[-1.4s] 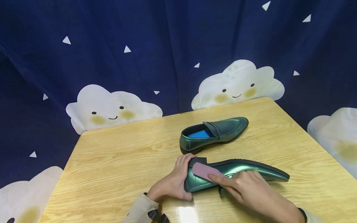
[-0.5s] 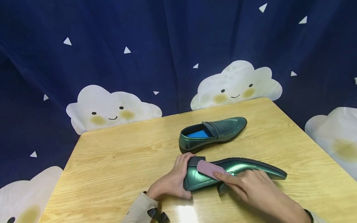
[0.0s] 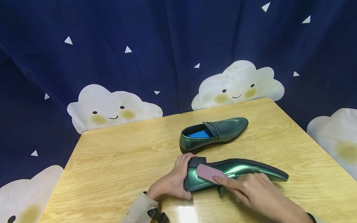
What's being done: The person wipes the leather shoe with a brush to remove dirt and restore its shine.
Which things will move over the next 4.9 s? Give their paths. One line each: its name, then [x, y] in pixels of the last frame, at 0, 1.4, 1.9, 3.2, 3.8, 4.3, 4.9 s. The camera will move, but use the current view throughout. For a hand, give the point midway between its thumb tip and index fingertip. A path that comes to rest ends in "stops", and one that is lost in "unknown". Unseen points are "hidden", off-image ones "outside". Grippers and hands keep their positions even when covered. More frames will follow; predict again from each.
pink shoe brush: [215, 176] [224, 170] [223, 176] [230, 168] [231, 177] [241, 167] [238, 176]
right hand: [223, 184] [231, 183] [232, 183] [236, 181] [240, 183] [247, 182] [249, 186]

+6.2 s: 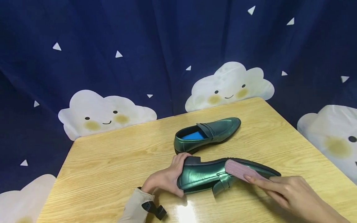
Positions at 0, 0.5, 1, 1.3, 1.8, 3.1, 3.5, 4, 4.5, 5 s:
green leather loafer: [224, 174] [225, 172] [226, 170] [226, 169] [224, 168] [221, 167] [217, 170] [179, 180] [132, 179] [119, 165]
pink shoe brush: [246, 173] [251, 173] [260, 167] [261, 168] [260, 165] [268, 158] [268, 159] [255, 158] [248, 159] [246, 160]
left hand: [190, 173] [190, 170] [190, 166] [191, 164] [190, 163] [191, 164] [183, 164] [146, 179] [100, 184] [92, 172]
right hand: [256, 183] [261, 182] [271, 180] [273, 179] [271, 177] [272, 174] [278, 173] [264, 169] [258, 168] [255, 169]

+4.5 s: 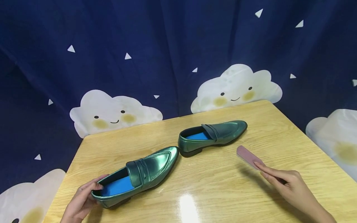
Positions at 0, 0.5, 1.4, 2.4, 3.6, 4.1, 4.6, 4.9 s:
green leather loafer: [137, 177] [125, 163] [127, 158] stops
green leather loafer: [212, 137] [212, 137] [212, 137] [211, 137] [224, 183] [221, 172] stops
pink shoe brush: [253, 161] [250, 162] [248, 162] [247, 162] [218, 180] [207, 166] [197, 173] [195, 178]
left hand: [107, 180] [100, 168] [107, 154] [185, 138] [184, 169] [193, 177] stops
right hand: [263, 171] [259, 171] [257, 171] [255, 172] [231, 188] [214, 173] [203, 180] [202, 182]

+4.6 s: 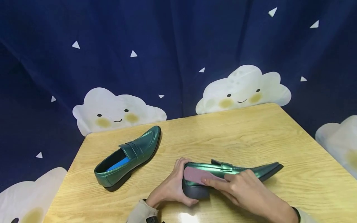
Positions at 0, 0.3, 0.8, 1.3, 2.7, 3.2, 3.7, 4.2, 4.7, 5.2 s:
pink shoe brush: [204, 178] [201, 183] [206, 177] [204, 187] [211, 175] [206, 188] [211, 176] [206, 193] [211, 180] [210, 183]
right hand: [210, 186] [209, 188] [212, 187] [212, 192] [216, 190] [215, 193] [216, 189] [213, 201] [217, 194] [217, 195]

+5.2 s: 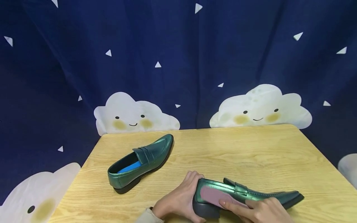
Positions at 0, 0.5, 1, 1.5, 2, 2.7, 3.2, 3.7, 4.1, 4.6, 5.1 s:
pink shoe brush: [221, 199] [224, 198] [221, 207] [225, 198] [222, 199] [230, 194] [226, 204] [227, 197] [227, 201] [233, 191] [230, 203]
right hand: [228, 213] [230, 213] [229, 221] [230, 215] [232, 211] [235, 214] [236, 216] [235, 213] [236, 215] [238, 208] [239, 215]

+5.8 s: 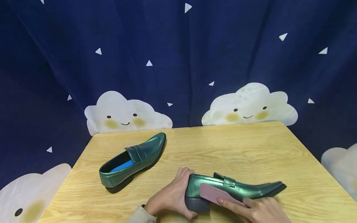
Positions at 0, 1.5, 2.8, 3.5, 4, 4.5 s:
green leather loafer: [230, 192] [218, 183] [218, 184] [218, 183] [215, 182] [208, 177]
pink shoe brush: [220, 196] [217, 190] [227, 191] [231, 193] [242, 178] [236, 180]
left hand: [199, 195] [189, 185] [189, 187] [189, 187] [186, 183] [179, 179]
right hand: [227, 207] [225, 197] [236, 199] [242, 199] [249, 193] [244, 194]

